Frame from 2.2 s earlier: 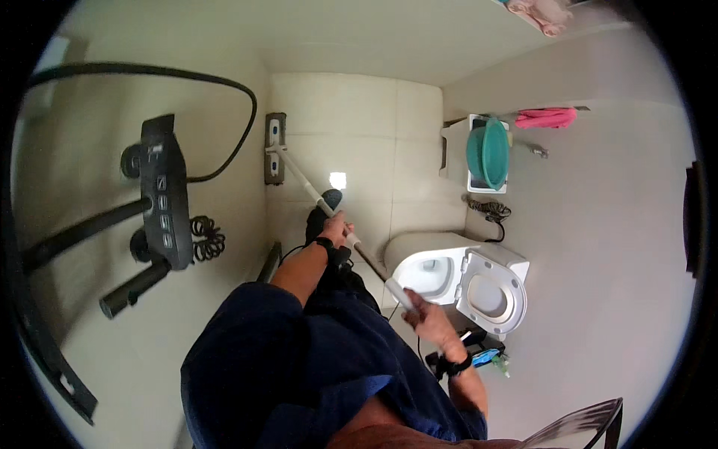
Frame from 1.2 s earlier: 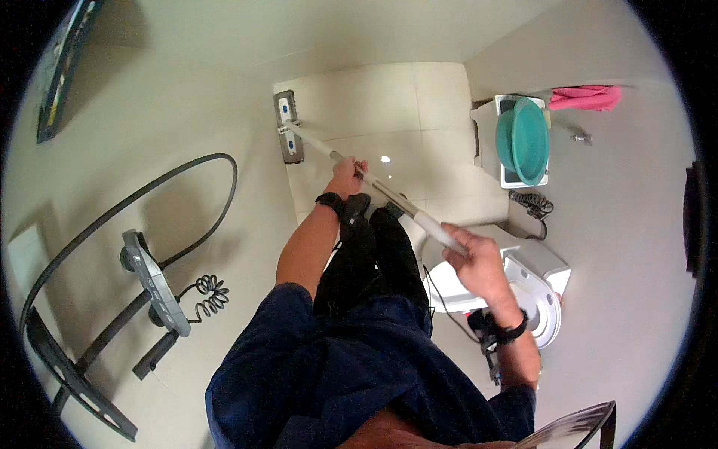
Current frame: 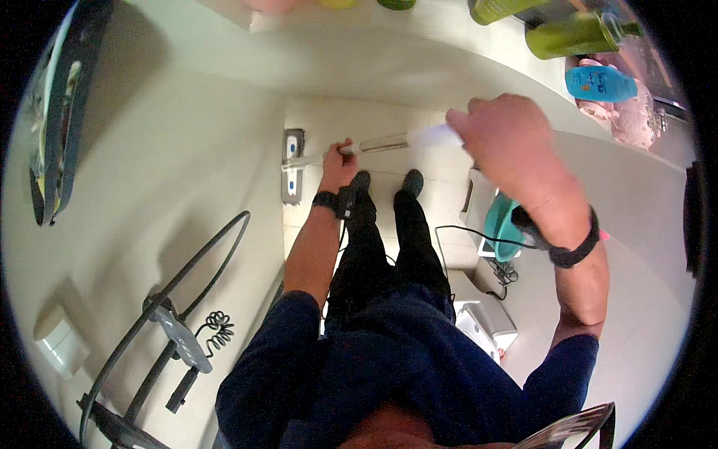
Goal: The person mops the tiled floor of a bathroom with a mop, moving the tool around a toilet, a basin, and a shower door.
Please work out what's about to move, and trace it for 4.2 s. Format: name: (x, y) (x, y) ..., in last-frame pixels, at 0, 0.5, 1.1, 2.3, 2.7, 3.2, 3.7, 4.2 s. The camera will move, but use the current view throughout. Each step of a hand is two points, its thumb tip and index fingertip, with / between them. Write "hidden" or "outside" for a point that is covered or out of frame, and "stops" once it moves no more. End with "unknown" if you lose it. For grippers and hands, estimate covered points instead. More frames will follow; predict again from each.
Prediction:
flat mop with long white and metal handle: (348, 150) (346, 165) (410, 170) (412, 141) (431, 146) (435, 146) (431, 148) (435, 142)
left hand: (337, 141)/(341, 139) (341, 160)/(346, 159) (425, 162)/(430, 166) (451, 155)/(447, 152) (467, 161)/(465, 161) (470, 172)/(467, 167) (469, 168)/(464, 161) (477, 168)/(467, 163)
right hand: (475, 134)/(464, 121) (461, 130)/(452, 124) (562, 266)/(567, 245) (548, 223)/(534, 200) (573, 228)/(558, 207) (567, 235)/(555, 214) (563, 227)/(550, 210) (564, 230)/(551, 209)

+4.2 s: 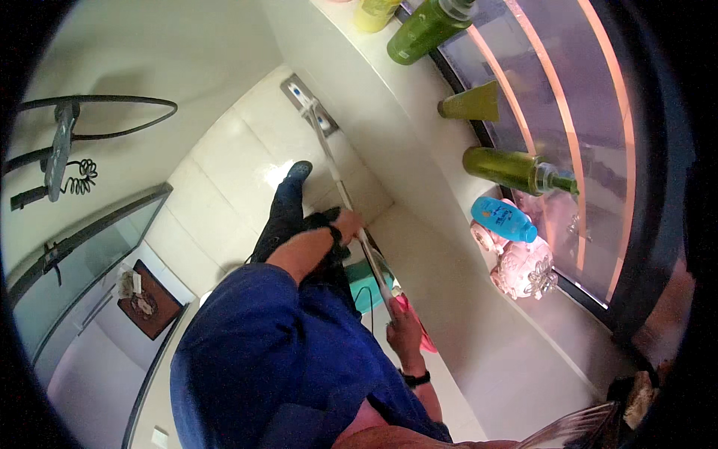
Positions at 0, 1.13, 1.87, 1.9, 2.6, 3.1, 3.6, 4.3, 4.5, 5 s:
flat mop with long white and metal handle: (339, 182) (333, 177) (327, 177) (326, 176) (327, 180) (339, 201) (304, 182) (173, 213) (106, 261) (113, 280)
left hand: (357, 229)/(352, 220) (343, 209)/(346, 201) (335, 212)/(339, 200) (332, 208)/(337, 196) (335, 204)/(332, 201) (370, 247)/(371, 245) (334, 174)/(338, 180) (203, 178)/(213, 181) (146, 222)/(162, 217) (108, 311)/(116, 289)
right hand: (395, 320)/(393, 296) (382, 301)/(379, 273) (380, 304)/(377, 277) (377, 303)/(373, 275) (380, 310)/(377, 283) (410, 348)/(410, 323) (403, 293)/(391, 272) (153, 297)/(145, 288) (126, 298)/(121, 291) (129, 303)/(120, 290)

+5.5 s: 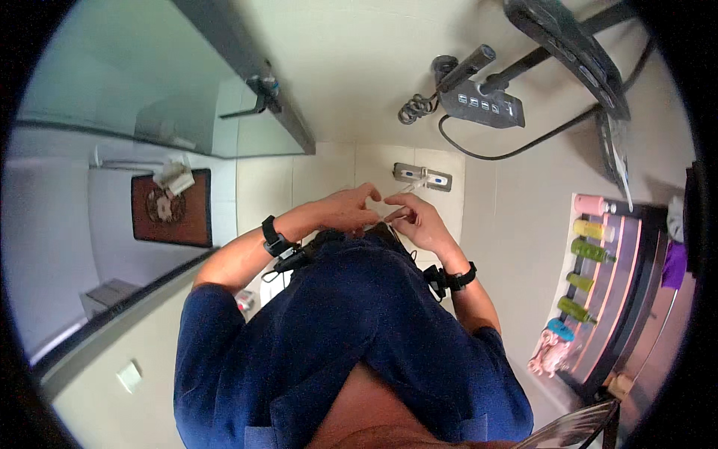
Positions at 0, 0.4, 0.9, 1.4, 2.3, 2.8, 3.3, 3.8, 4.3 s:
flat mop with long white and metal handle: (402, 200) (382, 183) (362, 171) (362, 164) (379, 155) (356, 155) (357, 167) (379, 169) (389, 166)
left hand: (378, 216)/(375, 200) (326, 193)/(325, 194) (289, 166)/(290, 172) (261, 160)/(264, 174) (290, 158)/(295, 170) (255, 160)/(262, 172) (252, 165)/(254, 178) (284, 166)/(282, 177) (304, 164)/(304, 174)
right hand: (394, 217)/(392, 200) (380, 177)/(377, 188) (336, 163)/(332, 165) (322, 162)/(329, 165) (348, 154)/(351, 157) (320, 153)/(319, 156) (312, 159)/(318, 164) (340, 161)/(343, 164) (352, 162)/(349, 168)

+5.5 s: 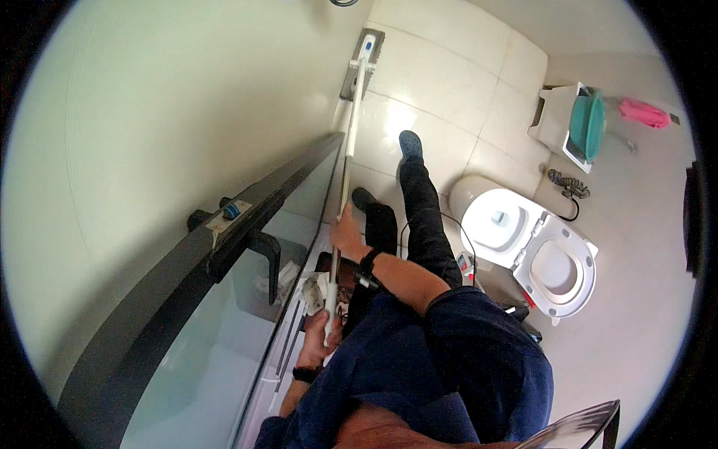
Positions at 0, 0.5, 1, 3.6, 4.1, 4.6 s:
flat mop with long white and metal handle: (348, 163) (336, 166) (374, 84) (390, 52) (351, 100) (372, 131)
left hand: (325, 306)/(334, 310) (337, 286)/(344, 289) (363, 199)/(375, 205) (381, 165)/(397, 165) (357, 236)/(371, 232) (341, 282)/(351, 287)
right hand: (335, 215)/(349, 196) (355, 197)/(364, 185) (373, 104)/(374, 109) (380, 91)/(385, 92) (353, 139)/(360, 133) (345, 198)/(346, 186)

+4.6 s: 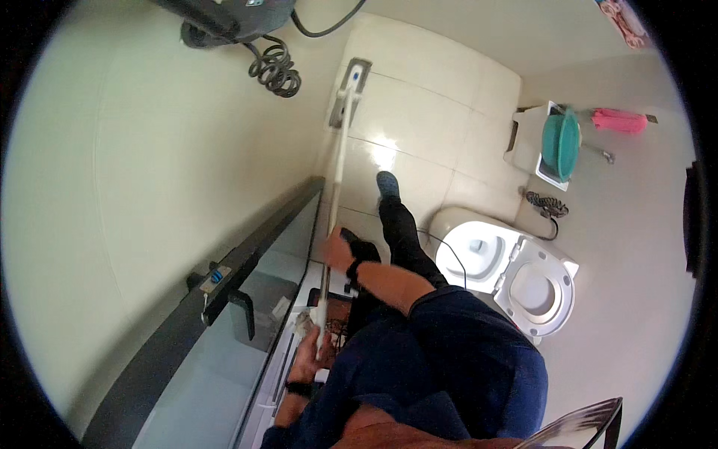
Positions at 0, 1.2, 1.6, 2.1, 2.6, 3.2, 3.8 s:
flat mop with long white and metal handle: (338, 185) (319, 161) (326, 210) (430, 147) (435, 149) (357, 202) (421, 210)
left hand: (316, 321)/(326, 325) (336, 261)/(343, 267) (314, 335)/(324, 342) (393, 252)/(399, 257) (384, 237)/(386, 243) (309, 311)/(315, 314) (403, 308)/(408, 304)
right hand: (320, 245)/(320, 234) (341, 169)/(347, 170) (316, 248)/(324, 240) (410, 170)/(415, 174) (405, 167)/(404, 172) (328, 231)/(333, 233) (437, 263)/(434, 273)

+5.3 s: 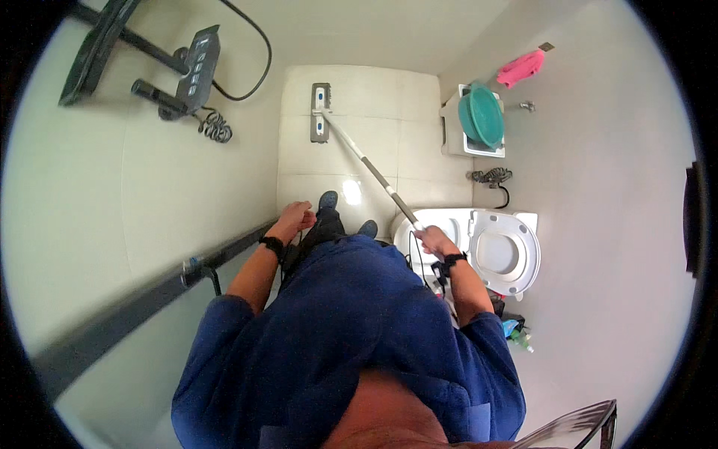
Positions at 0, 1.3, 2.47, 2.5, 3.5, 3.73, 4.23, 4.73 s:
flat mop with long white and metal handle: (368, 164) (462, 165) (413, 188) (412, 190) (401, 189) (372, 189) (385, 177) (349, 182)
left hand: (308, 200)/(310, 205) (363, 106)/(360, 112) (405, 87)/(399, 90) (404, 87)/(398, 90) (431, 95)/(426, 96) (426, 94)/(420, 95) (425, 105)/(420, 105) (425, 129)/(421, 127)
right hand: (416, 229)/(420, 240) (472, 246)/(480, 249) (361, 263)/(360, 276) (359, 265)/(358, 278) (316, 210)/(301, 216) (269, 197)/(253, 199) (290, 168)/(275, 176) (258, 166)/(240, 169)

